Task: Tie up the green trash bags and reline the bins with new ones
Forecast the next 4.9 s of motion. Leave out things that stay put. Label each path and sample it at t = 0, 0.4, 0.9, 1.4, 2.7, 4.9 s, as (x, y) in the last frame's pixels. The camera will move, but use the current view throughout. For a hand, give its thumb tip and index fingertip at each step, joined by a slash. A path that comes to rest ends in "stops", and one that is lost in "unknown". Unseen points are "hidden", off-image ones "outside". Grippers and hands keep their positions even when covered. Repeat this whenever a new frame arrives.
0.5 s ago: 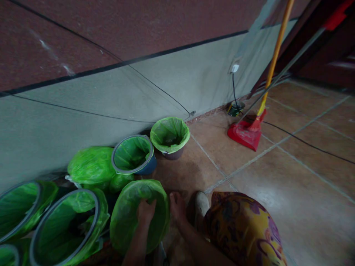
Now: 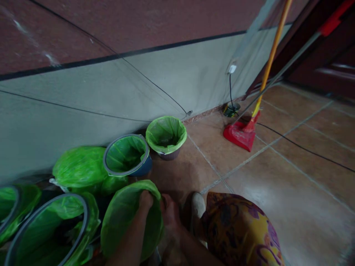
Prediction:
green plastic bin liner: (132, 220) (132, 221) (139, 225) (141, 217) (144, 213) (138, 218)
right hand: (159, 200)/(156, 198) (164, 197)/(161, 194) (145, 187)/(144, 187) (163, 192)/(162, 189) (156, 181)/(156, 181) (161, 191)/(166, 184)

